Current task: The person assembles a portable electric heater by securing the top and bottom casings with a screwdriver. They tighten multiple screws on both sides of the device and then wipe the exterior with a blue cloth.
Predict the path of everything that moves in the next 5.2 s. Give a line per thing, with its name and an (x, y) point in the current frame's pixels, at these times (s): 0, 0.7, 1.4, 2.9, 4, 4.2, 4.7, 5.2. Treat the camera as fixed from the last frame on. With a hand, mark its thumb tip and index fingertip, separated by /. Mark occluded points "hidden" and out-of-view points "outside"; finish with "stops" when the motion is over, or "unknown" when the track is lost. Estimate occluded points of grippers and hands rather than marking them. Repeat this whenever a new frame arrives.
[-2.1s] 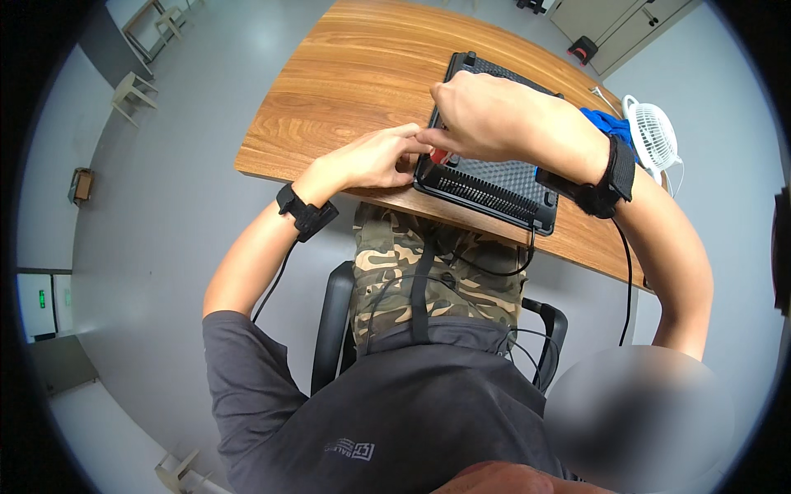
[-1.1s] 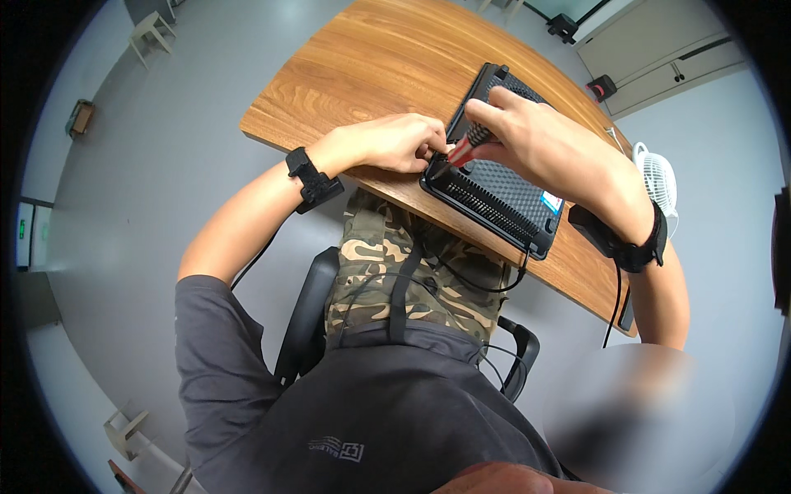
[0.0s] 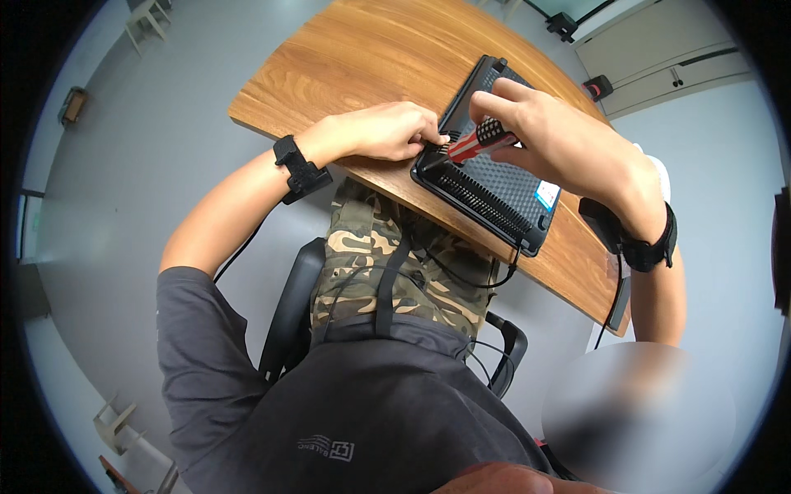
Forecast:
left hand: (417, 147)/(441, 143) (418, 145)/(440, 146) (418, 141)/(434, 143) (417, 142)/(437, 144) (416, 144)/(439, 142) (416, 135)/(431, 131) (379, 112)/(391, 106) (380, 140)/(392, 135)
right hand: (492, 146)/(491, 119) (481, 143)/(485, 119) (464, 155)/(487, 123) (464, 140)/(488, 113) (467, 145)/(492, 116) (476, 162)/(478, 124) (477, 162)/(475, 128) (468, 159)/(482, 126)

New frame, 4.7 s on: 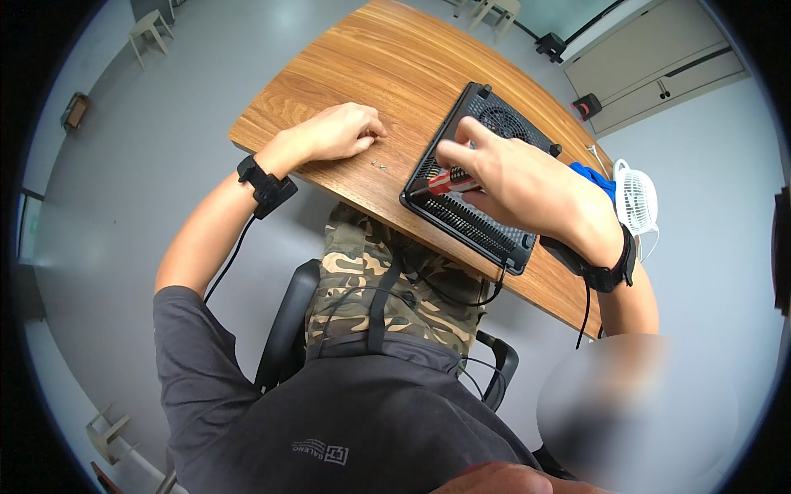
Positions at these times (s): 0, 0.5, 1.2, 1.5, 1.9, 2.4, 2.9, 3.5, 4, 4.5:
red flag-patterned screwdriver: (445, 183) (445, 181) (444, 178) (439, 171) (425, 151) (425, 125) (457, 97) (544, 105) (592, 143) (616, 154)
small metal screw: (374, 163) hidden hidden hidden hidden hidden (410, 130) (492, 119) (552, 149) (578, 153)
left hand: (370, 140)/(381, 134) (371, 167)/(382, 162) (375, 165)/(375, 159) (367, 148)/(367, 144) (356, 143)/(355, 138) (383, 159)/(380, 151) (408, 136)/(404, 127) (477, 129)/(472, 122) (534, 155)/(527, 146) (556, 162)/(550, 150)
right hand: (459, 187)/(456, 156) (450, 184)/(463, 153) (446, 182)/(464, 154) (442, 175)/(459, 147) (429, 148)/(448, 122) (433, 114)/(446, 96) (466, 94)/(496, 87) (550, 99)/(564, 90) (598, 138)/(609, 135) (624, 150)/(630, 150)

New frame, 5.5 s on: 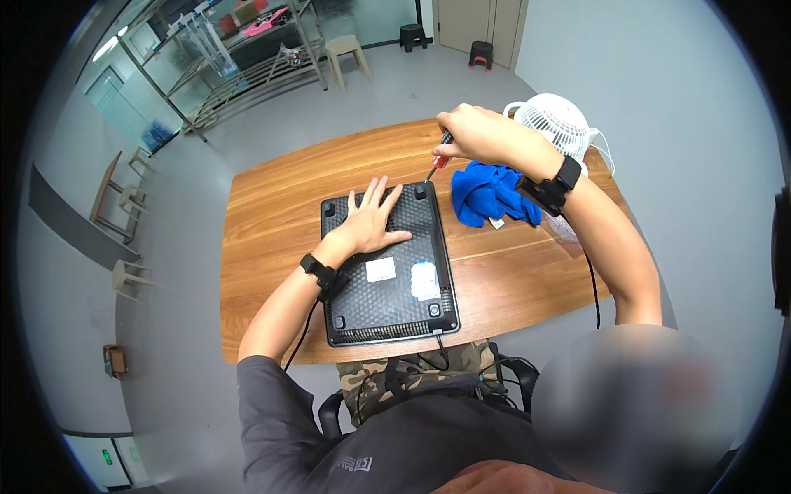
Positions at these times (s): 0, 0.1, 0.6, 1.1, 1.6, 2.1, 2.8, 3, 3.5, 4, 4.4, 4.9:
right hand: (436, 154)/(453, 136) (433, 153)/(449, 135) (428, 158)/(439, 140) (427, 156)/(440, 151) (428, 155)/(438, 156) (413, 142)/(424, 137) (420, 140)/(426, 125) (421, 143)/(426, 130) (421, 143)/(423, 131) (427, 145)/(425, 125) (423, 136)/(434, 120) (426, 141)/(434, 137)

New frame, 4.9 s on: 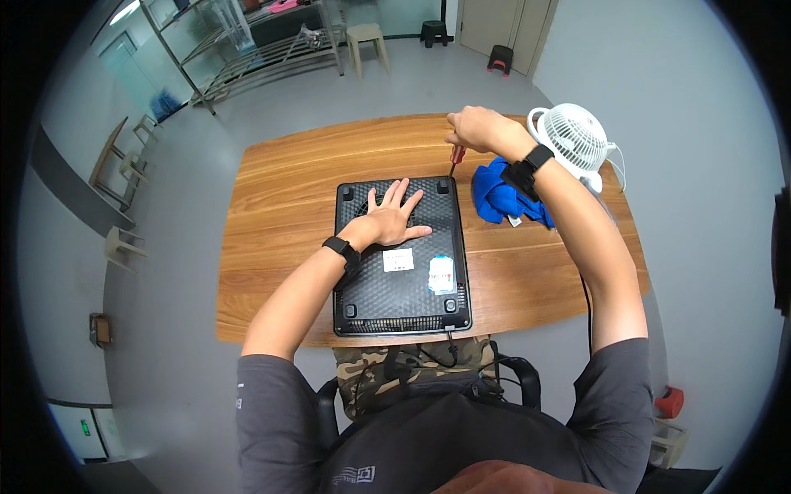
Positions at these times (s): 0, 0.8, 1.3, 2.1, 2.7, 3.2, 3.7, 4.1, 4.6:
red flag-patterned screwdriver: (457, 153) (454, 156) (455, 155) (448, 155) (449, 156) (452, 155) (413, 138) (361, 200) (355, 208)
small metal screw: hidden hidden hidden hidden hidden hidden (335, 238) (356, 229) (356, 229)
right hand: (449, 140)/(456, 136) (445, 140)/(457, 134) (459, 151)/(457, 140) (451, 147)/(448, 137) (452, 147)/(449, 138) (454, 146)/(453, 136) (425, 131)/(426, 117) (369, 198)/(368, 175) (364, 205)/(360, 185)

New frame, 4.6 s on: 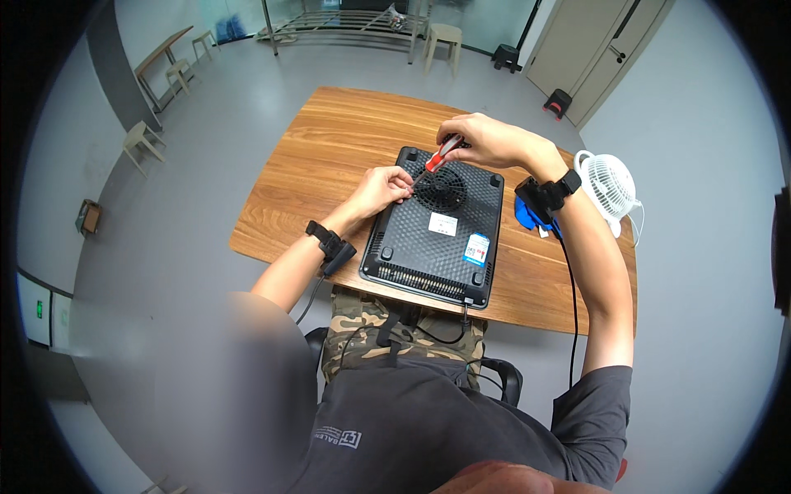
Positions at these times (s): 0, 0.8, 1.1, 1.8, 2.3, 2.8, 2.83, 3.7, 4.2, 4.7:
red flag-patterned screwdriver: (435, 161) (435, 162) (435, 161) (435, 164) (434, 164) (433, 163) (433, 163) (442, 139) (419, 115) (413, 117)
small metal screw: (412, 189) (410, 189) (411, 189) (413, 189) (412, 189) (412, 189) (412, 190) (420, 172) (406, 134) (403, 140)
left hand: (408, 191)/(410, 185) (405, 193)/(409, 185) (404, 194)/(409, 185) (407, 193)/(410, 186) (407, 194)/(410, 186) (409, 195)/(410, 186) (409, 195)/(409, 186) (422, 188)/(413, 151) (415, 196)/(406, 166) (416, 197)/(408, 165)
right hand: (446, 160)/(445, 144) (445, 162)/(445, 147) (445, 162)/(445, 147) (446, 163)/(445, 147) (444, 162)/(445, 148) (444, 162)/(444, 147) (444, 162)/(443, 147) (451, 132)/(451, 113) (427, 110)/(427, 96) (419, 110)/(418, 97)

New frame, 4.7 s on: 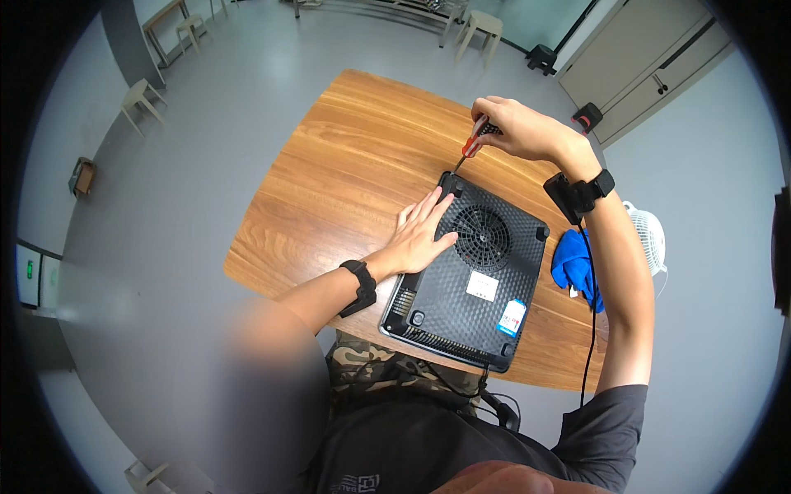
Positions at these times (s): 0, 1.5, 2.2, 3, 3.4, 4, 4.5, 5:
right hand: (480, 139)/(481, 121) (470, 128)/(489, 117) (463, 136)/(471, 124) (466, 130)/(482, 121) (465, 131)/(482, 123) (470, 124)/(488, 122) (470, 135)/(480, 122) (469, 138)/(480, 119)

